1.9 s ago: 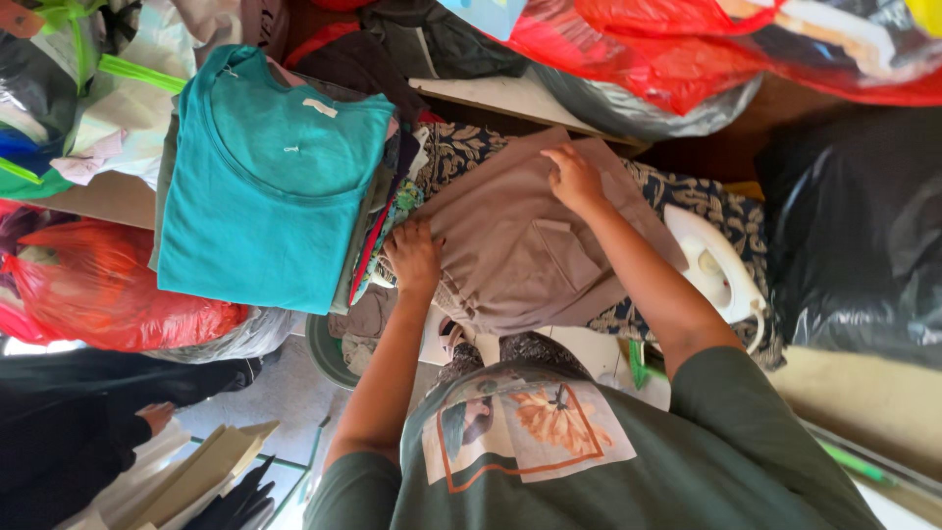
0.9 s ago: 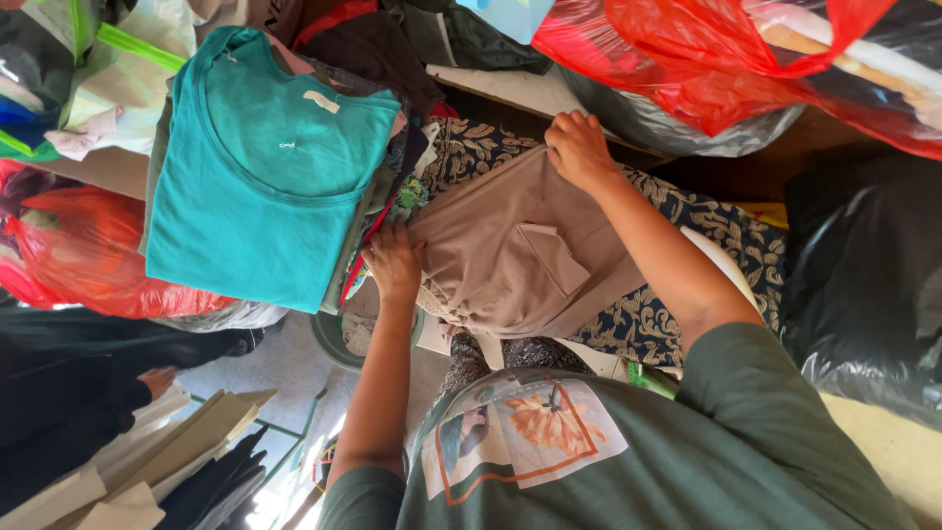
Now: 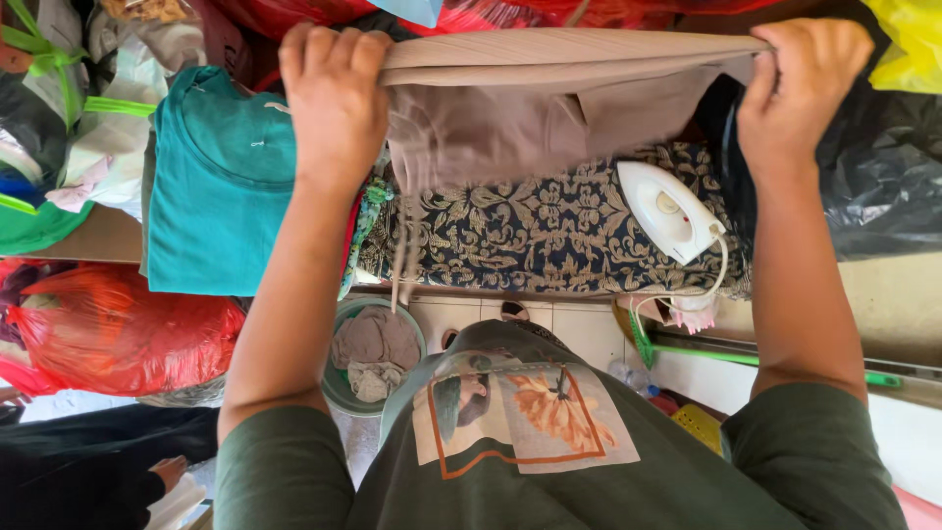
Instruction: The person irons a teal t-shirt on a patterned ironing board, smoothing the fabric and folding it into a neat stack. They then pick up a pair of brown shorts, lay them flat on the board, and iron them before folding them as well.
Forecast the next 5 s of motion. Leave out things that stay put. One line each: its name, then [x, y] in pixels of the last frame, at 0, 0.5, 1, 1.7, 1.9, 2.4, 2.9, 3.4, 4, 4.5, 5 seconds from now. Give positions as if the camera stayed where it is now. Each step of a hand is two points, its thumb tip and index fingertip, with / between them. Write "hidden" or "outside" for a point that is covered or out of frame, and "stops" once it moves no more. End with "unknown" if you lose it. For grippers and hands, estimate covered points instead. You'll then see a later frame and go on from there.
brown cargo shorts: [552, 103] [508, 212] [513, 211] [527, 215] [525, 206] [517, 196] [521, 190] [522, 187] [518, 192] [510, 194] [519, 192]
white clothes iron: [668, 211] [668, 211] [668, 211] [668, 211] [668, 211] [668, 211] [668, 211] [668, 211] [677, 181] [605, 173] [619, 162]
left hand: [371, 83]/[378, 50] [424, 297]/[431, 282] [479, 269]/[467, 235] [449, 153]/[447, 143] [449, 151]/[446, 141] [439, 136]/[433, 129] [433, 120]/[431, 110] [501, 161]/[475, 129] [475, 244]/[450, 215] [569, 219]/[558, 184] [573, 220]/[559, 182]
right hand: [763, 68]/[757, 61] [614, 286]/[602, 274] [560, 246]/[564, 220] [612, 147]/[612, 142] [609, 139]/[608, 128] [596, 132]/[592, 122] [615, 115]/[613, 106] [557, 164]/[561, 132] [679, 178]/[697, 153] [611, 163]/[626, 139] [631, 146]/[641, 125]

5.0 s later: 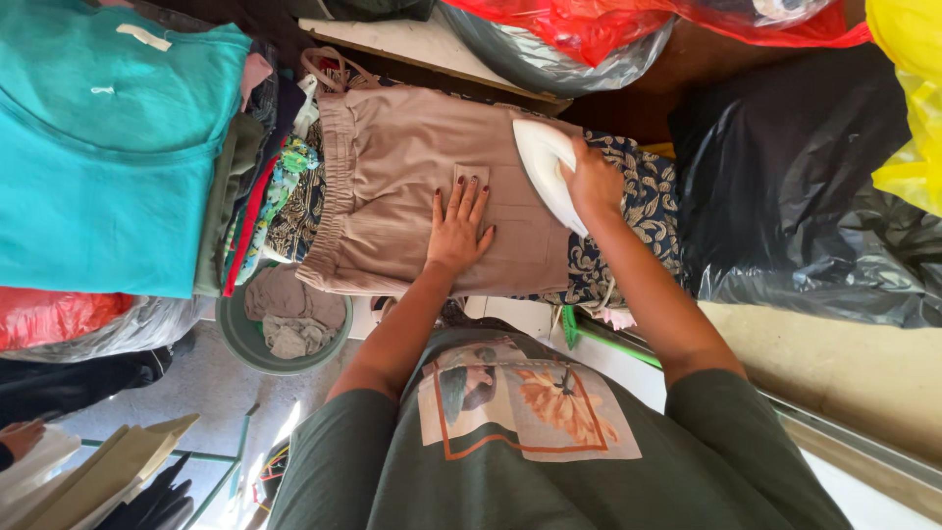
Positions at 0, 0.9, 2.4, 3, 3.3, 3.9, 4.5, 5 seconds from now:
white clothes iron: [552, 174] [493, 197] [450, 200] [469, 179] [461, 179] [441, 144] [505, 132] [540, 173]
left hand: [491, 229]/[483, 186] [442, 246]/[409, 216] [345, 210]/[327, 189] [347, 185]/[330, 162] [374, 159]/[361, 125] [373, 167]/[353, 124] [378, 163]/[355, 118] [412, 202]/[388, 164]
right hand: [562, 163]/[575, 143] [496, 198]/[492, 171] [450, 216]/[436, 184] [461, 186]/[457, 153] [452, 175]/[449, 144] [435, 133]/[436, 109] [506, 122]/[514, 100] [548, 170]/[557, 142]

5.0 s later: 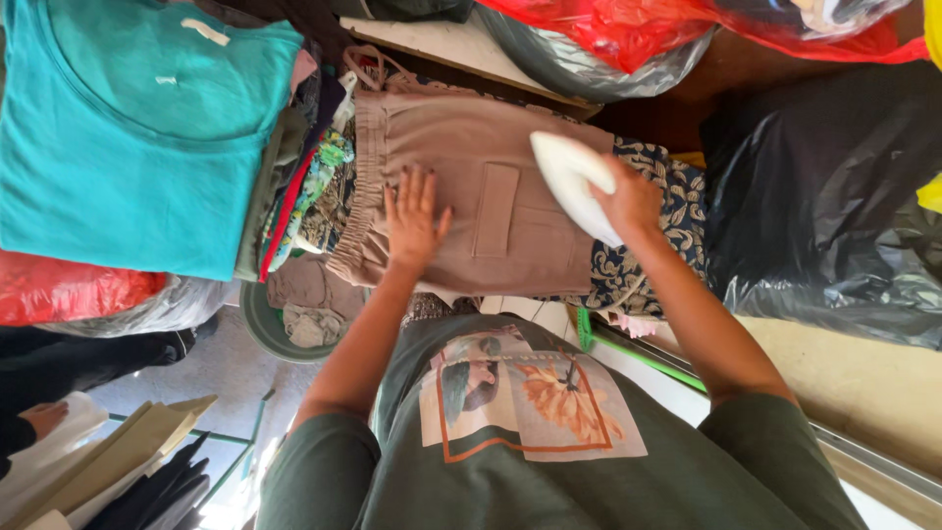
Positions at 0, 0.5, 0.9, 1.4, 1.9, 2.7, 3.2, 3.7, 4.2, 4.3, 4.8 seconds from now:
brown cargo shorts: [471, 194] [465, 185] [483, 190] [488, 192] [481, 194] [473, 181] [424, 174] [393, 170] [393, 163] [390, 161] [363, 138]
white clothes iron: [578, 185] [538, 234] [615, 282] [688, 239] [730, 230] [566, 198] stops
left hand: [450, 207]/[429, 169] [481, 247]/[461, 209] [478, 246]/[458, 211] [544, 287]/[539, 235] [542, 299]/[535, 239] [528, 290]/[531, 250] [496, 283]/[465, 243] [430, 264]/[435, 266] [424, 255]/[428, 254] [418, 249]/[424, 253] [275, 212]/[287, 201]
right hand: [591, 184]/[602, 156] [542, 196]/[546, 168] [593, 239]/[596, 213] [627, 203]/[639, 184] [661, 204]/[674, 187] [570, 261]/[585, 247] [484, 209]/[493, 163] [401, 151]/[391, 135] [447, 88]/[451, 67] [449, 84]/[452, 67] [485, 80]/[485, 78]

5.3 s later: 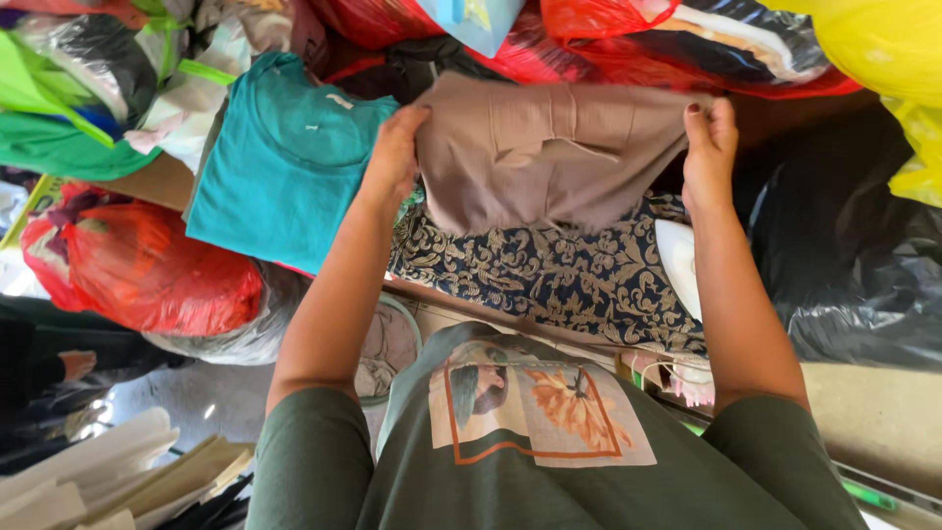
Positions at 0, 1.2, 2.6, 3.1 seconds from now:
brown cargo shorts: [552, 150] [523, 247] [526, 240] [524, 236]
left hand: [426, 110]/[434, 111] [500, 332]/[497, 312] [520, 267]/[516, 238] [519, 265]/[514, 235]
right hand: [691, 104]/[690, 109] [539, 334]/[545, 320] [523, 268]/[534, 240] [523, 263]/[534, 233]

